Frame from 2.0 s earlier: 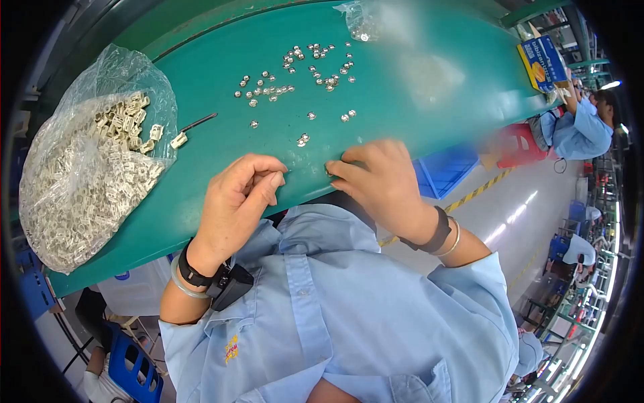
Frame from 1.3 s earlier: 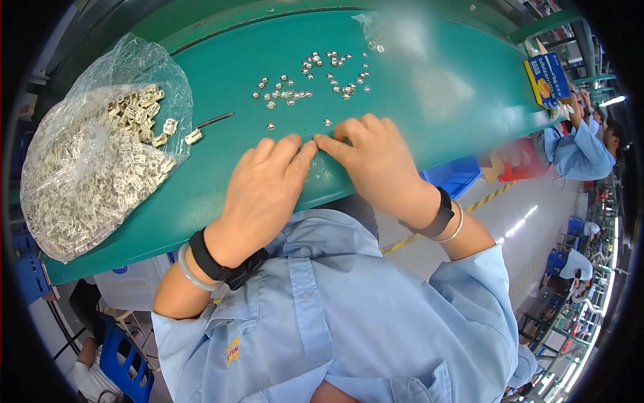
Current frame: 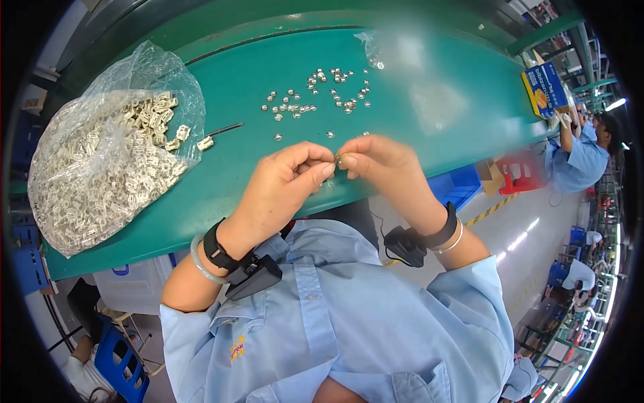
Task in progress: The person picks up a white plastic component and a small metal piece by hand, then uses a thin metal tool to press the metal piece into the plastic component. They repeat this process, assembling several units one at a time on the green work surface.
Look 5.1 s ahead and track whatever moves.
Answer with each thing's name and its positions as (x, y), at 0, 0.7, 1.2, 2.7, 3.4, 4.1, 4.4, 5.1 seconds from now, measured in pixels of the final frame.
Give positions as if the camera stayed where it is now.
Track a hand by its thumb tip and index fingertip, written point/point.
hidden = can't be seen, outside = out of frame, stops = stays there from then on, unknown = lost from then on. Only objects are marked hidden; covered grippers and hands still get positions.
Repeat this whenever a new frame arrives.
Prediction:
small round metal piece: hidden hidden hidden (298, 161) (327, 161) (317, 154) (313, 151) (310, 154)
small round metal piece: (337, 161) (331, 156) (331, 152) (319, 157) hidden hidden hidden hidden
left hand: (329, 170)/(330, 161) (325, 159)/(329, 160) (324, 160)/(321, 160) (290, 167)/(290, 164) (321, 171)/(321, 167) (315, 152)/(323, 143) (303, 154)/(314, 129) (304, 161)/(313, 129)
right hand: (346, 160)/(339, 158) (338, 158)/(334, 151) (340, 148)/(336, 139) (353, 168)/(353, 160) (337, 166)/(335, 159) (333, 159)/(332, 148) (337, 150)/(336, 138) (327, 157)/(325, 147)

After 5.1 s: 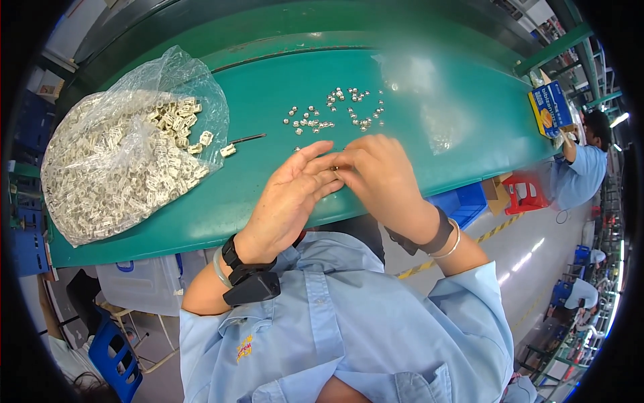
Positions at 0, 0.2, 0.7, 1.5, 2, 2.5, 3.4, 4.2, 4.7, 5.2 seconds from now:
small round metal piece: (335, 168) (345, 161) (360, 150) (356, 147) stops
left hand: (322, 174)/(330, 144) (321, 171)/(330, 147) (314, 176)/(323, 149) (307, 180)/(317, 148) (318, 184)/(327, 152) (309, 187)/(314, 152) (303, 190)/(316, 170) stops
right hand: (343, 172)/(341, 162) (350, 166)/(350, 155) (370, 155)/(366, 147) (373, 148)/(369, 144) (340, 187)/(337, 177) (389, 137)/(392, 134) (372, 125)/(373, 117) (398, 148)/(400, 144) (385, 125)/(388, 121) (391, 133)/(394, 129)

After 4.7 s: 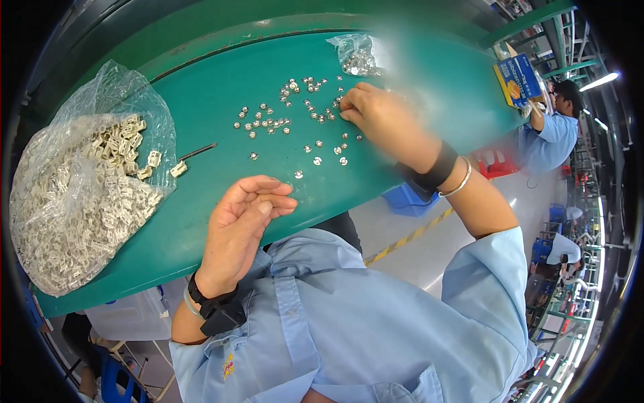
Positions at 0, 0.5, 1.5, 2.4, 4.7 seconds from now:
right hand: (346, 113)/(349, 108) (354, 122)/(357, 116) (347, 100)/(348, 96) (357, 105)/(361, 103) (357, 104)/(357, 98)

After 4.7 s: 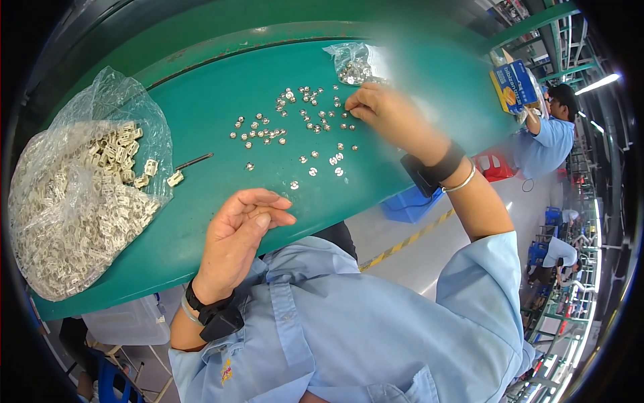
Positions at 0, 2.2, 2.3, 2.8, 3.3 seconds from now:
right hand: (353, 113)/(353, 107) (337, 107)/(336, 103) (341, 108)/(341, 102) (339, 115)/(339, 107) (339, 117)/(341, 113)

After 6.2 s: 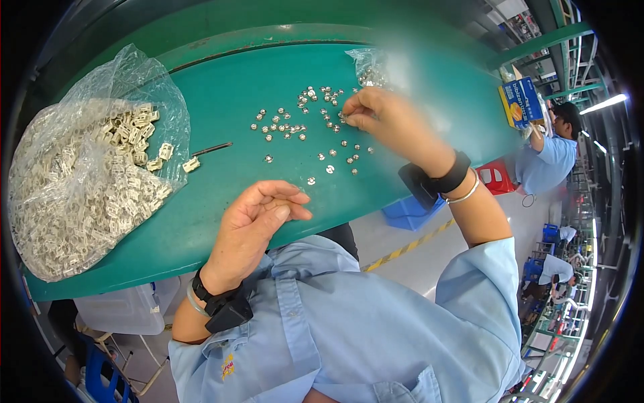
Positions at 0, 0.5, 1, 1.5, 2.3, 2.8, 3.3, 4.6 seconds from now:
small round metal piece: (269, 159) (269, 159) (269, 159) (269, 159) (269, 159) (269, 159) (269, 159) (287, 167)
right hand: (352, 120)/(351, 112) (346, 120)/(342, 113) (342, 109)/(339, 105) (336, 117)/(332, 109) (329, 137)/(331, 129) (316, 153)/(314, 143) (279, 160)/(277, 151) (284, 156)/(284, 147)

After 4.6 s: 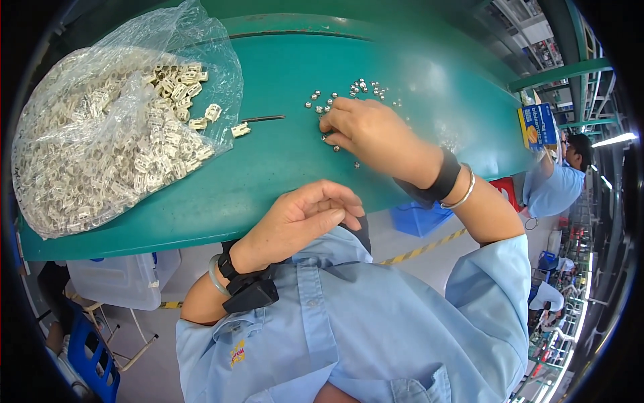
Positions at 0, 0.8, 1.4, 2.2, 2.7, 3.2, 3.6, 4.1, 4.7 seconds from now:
thin dark metal tool: (263, 119) (263, 119) (263, 119) (318, 212) (376, 187) (377, 186) (378, 189) stops
right hand: (331, 138)/(332, 130) (337, 137)/(341, 131) (321, 117)/(316, 108) (332, 219)/(330, 210) (389, 186)/(391, 178) (385, 188)/(390, 180) (382, 192)/(392, 183) (380, 195)/(387, 185) (377, 199)/(385, 188)

